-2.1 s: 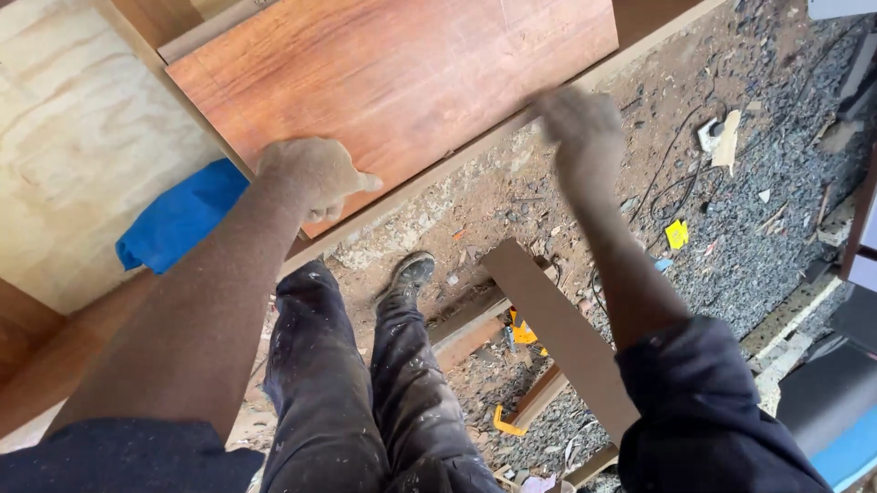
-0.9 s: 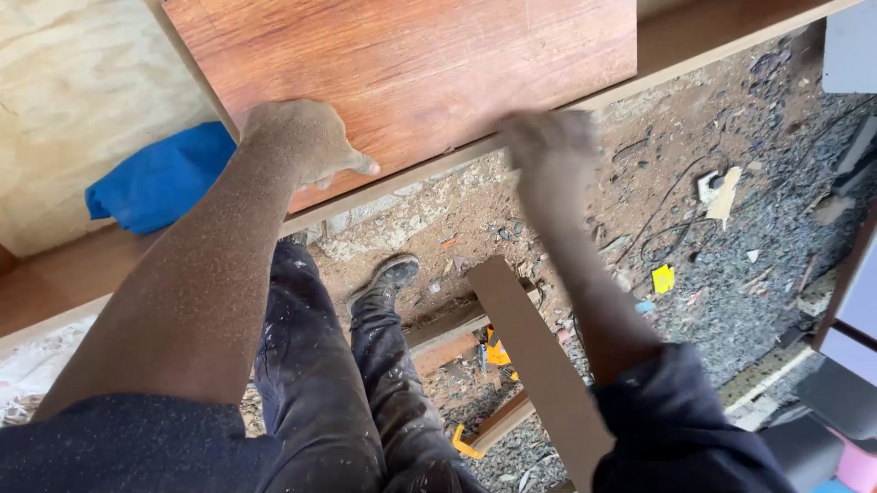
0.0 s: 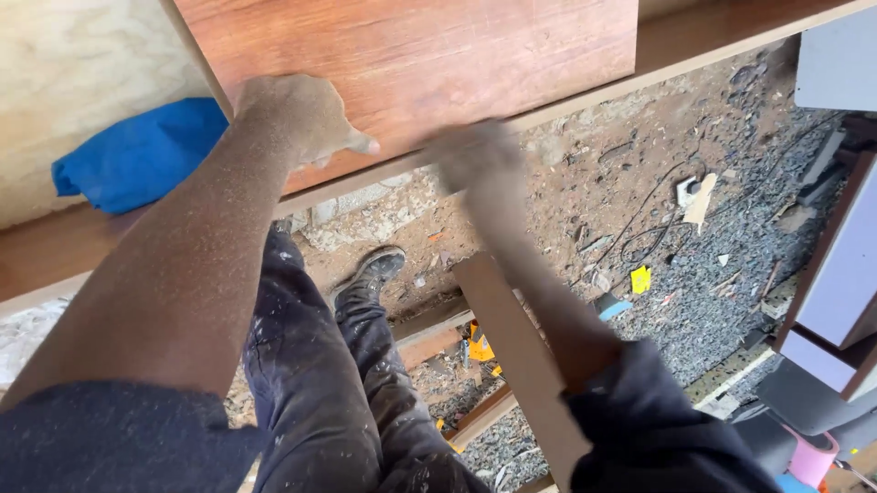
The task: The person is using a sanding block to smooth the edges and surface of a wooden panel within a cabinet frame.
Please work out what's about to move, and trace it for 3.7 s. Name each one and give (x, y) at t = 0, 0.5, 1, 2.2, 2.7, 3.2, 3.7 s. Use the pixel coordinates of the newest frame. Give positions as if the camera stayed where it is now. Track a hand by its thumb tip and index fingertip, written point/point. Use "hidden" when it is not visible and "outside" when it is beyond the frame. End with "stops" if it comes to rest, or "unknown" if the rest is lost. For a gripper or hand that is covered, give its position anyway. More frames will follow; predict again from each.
dark gray sanding block: (469, 155) (572, 120) (506, 133) (523, 63) (405, 97) (373, 106) (349, 113)
left hand: (386, 142)/(315, 151) (383, 135)/(316, 150) (387, 135)/(316, 152) (363, 73)/(322, 142) (354, 54)/(316, 132) (280, 54)/(296, 61) (197, 124)/(226, 179)
right hand: (467, 146)/(427, 140) (537, 116)/(513, 130) (502, 106)/(543, 74) (543, 50)/(561, 49) (440, 69)/(449, 76) (372, 78)/(414, 76) (349, 92)/(377, 92)

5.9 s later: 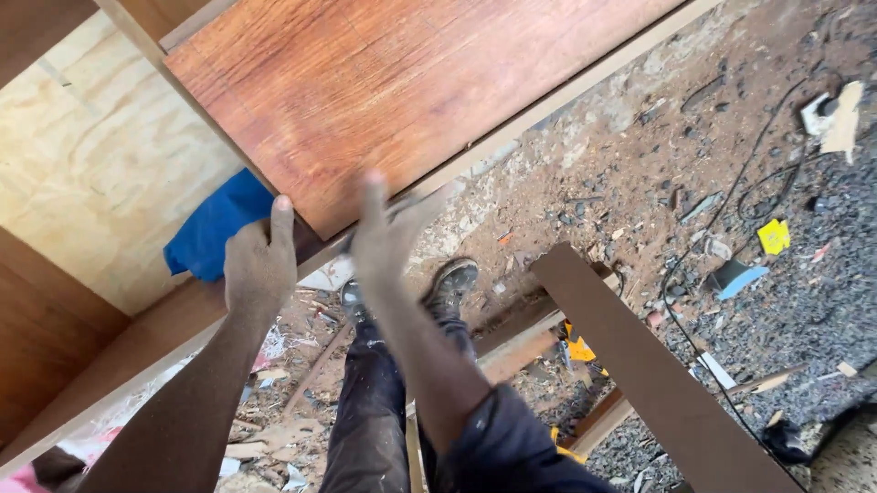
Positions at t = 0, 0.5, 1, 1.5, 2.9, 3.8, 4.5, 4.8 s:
dark gray sanding block: (391, 216) (563, 76) (485, 102) (396, 168) (410, 223) (371, 264) (385, 229) (414, 201)
left hand: (286, 198)/(286, 258) (281, 199)/(280, 263) (248, 220)/(265, 264) (258, 227)/(287, 247) (294, 206)/(288, 252) (294, 206)/(280, 262) (293, 212)/(287, 260) (289, 212)/(284, 255)
right hand: (398, 167)/(465, 177) outside (463, 80)/(478, 93) (386, 123)/(425, 112) (367, 195)/(435, 161) (349, 223)/(408, 194) (406, 236)/(344, 225) (425, 211)/(384, 185)

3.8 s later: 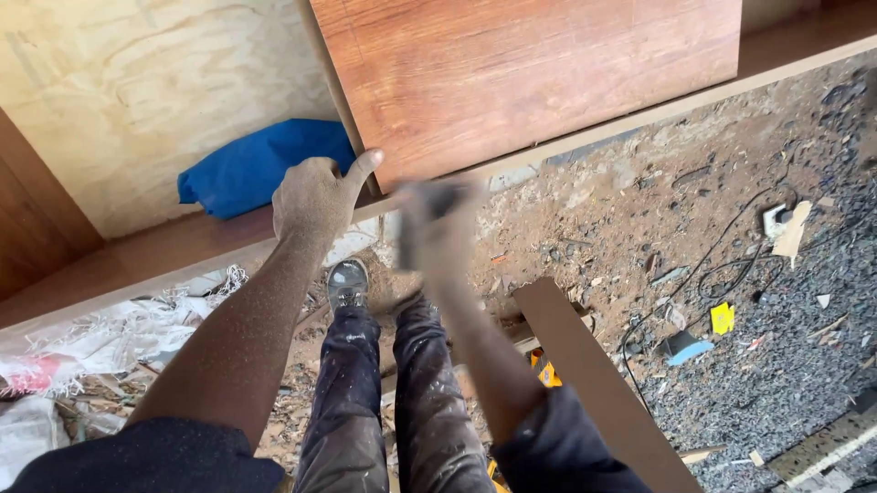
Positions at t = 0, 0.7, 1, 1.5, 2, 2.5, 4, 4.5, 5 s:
dark gray sanding block: (428, 219) (445, 192) (474, 175) (414, 207) (537, 193) (504, 207) (546, 180) (447, 217) (392, 241)
right hand: (421, 175)/(478, 164) (460, 204)/(408, 178) (478, 188)/(453, 152) (385, 220)/(377, 198) (534, 152)/(542, 160) (495, 161)/(510, 172) (539, 141)/(545, 164) (433, 172)/(448, 188) (385, 206)/(409, 208)

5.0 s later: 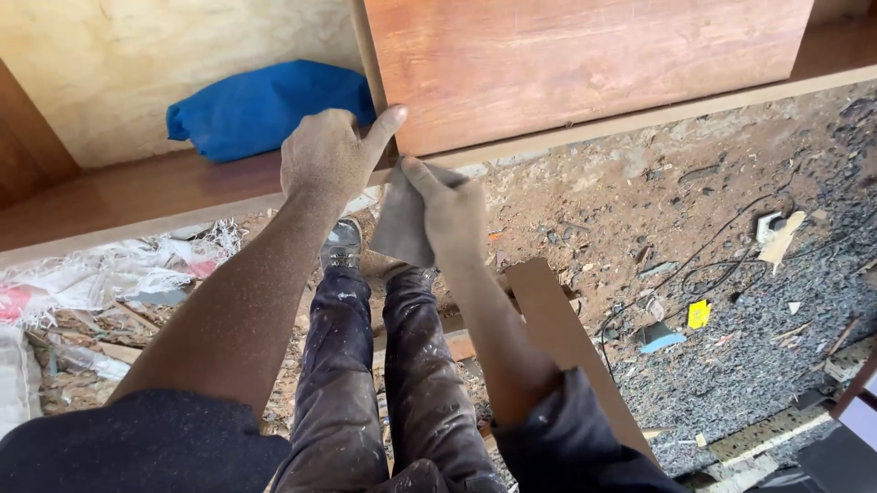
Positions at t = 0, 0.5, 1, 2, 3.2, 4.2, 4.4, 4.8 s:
dark gray sanding block: (408, 215) (675, 80) (659, 70) (710, 70) (557, 88) (472, 191) (431, 207) (295, 241)
left hand: (399, 112)/(358, 162) (380, 99)/(344, 158) (334, 88)/(338, 151) (335, 91)/(342, 150) (226, 119)/(232, 170) (241, 120)/(236, 173) (238, 121)/(234, 174) (229, 129)/(239, 165)
right hand: (406, 177)/(429, 182) (700, 37)/(691, 51) (678, 48)/(667, 59) (764, 20)/(749, 32) (558, 49)/(571, 70) (454, 147)/(491, 152) (411, 159)/(459, 157) (270, 193)/(323, 183)

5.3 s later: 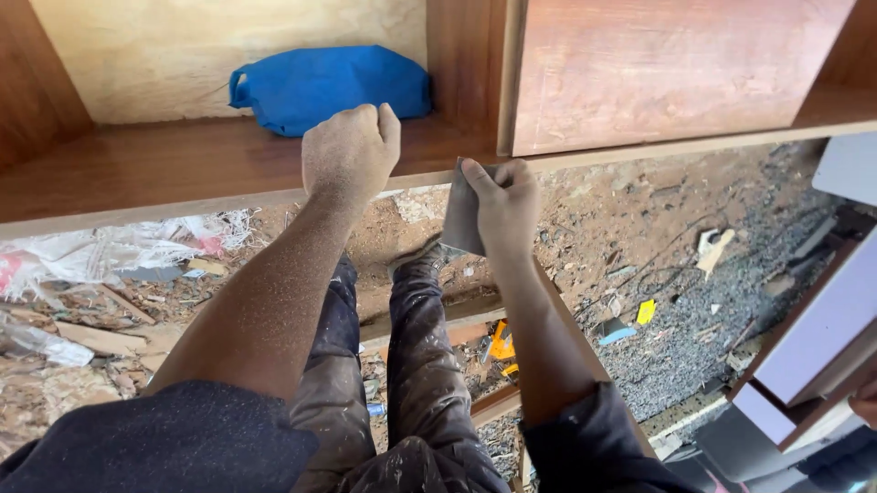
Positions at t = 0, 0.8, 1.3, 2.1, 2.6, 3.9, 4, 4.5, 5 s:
dark gray sanding block: (469, 208) (563, 161) (606, 156) (428, 194) (603, 172) (636, 144) (630, 138) (597, 124) (577, 134)
left hand: (386, 113)/(375, 143) (386, 111)/(369, 146) (383, 108)/(368, 154) (381, 103)/(367, 151) (387, 106)/(373, 155) (324, 151)/(302, 167) (325, 151)/(301, 168) (307, 135)/(291, 178) (309, 126)/(295, 166)
right hand: (480, 165)/(501, 188) (618, 145)/(605, 157) (646, 158)/(635, 163) (478, 169)/(485, 182) (660, 143)/(650, 153) (643, 107)/(664, 128) (628, 104)/(654, 122) (602, 90)/(608, 108) (630, 98)/(624, 109)

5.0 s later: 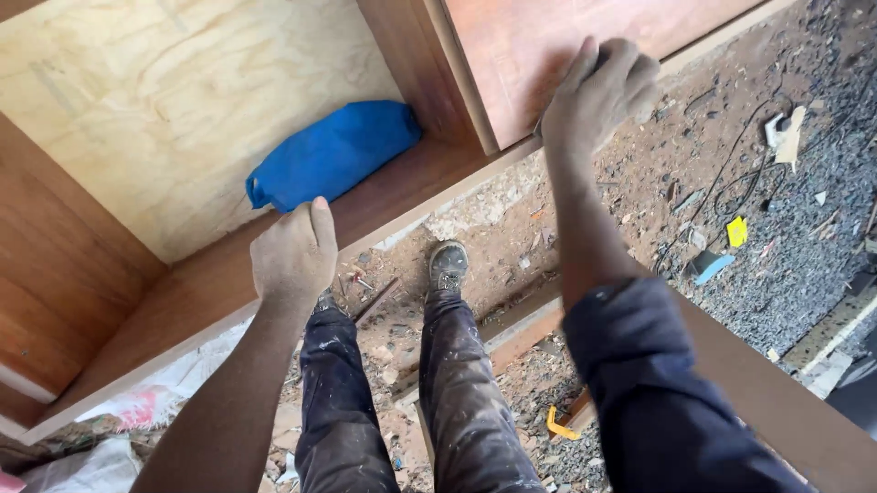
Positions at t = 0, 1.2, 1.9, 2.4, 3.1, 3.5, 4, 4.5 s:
dark gray sanding block: (559, 99) (439, 226) (455, 212) (488, 188) (534, 173) (583, 159) (500, 172) (507, 156)
left hand: (317, 202)/(321, 239) (336, 210)/(319, 235) (337, 208)/(326, 243) (332, 209)/(328, 241) (336, 208)/(328, 244) (337, 207)/(326, 242) (326, 201)/(328, 242) (329, 201)/(327, 238)
right hand: (596, 42)/(597, 53) (418, 188)/(446, 204) (463, 204)/(440, 194) (477, 203)/(448, 193) (531, 184)/(493, 176) (557, 163)/(540, 155) (510, 143)/(538, 153) (518, 166)/(533, 135)

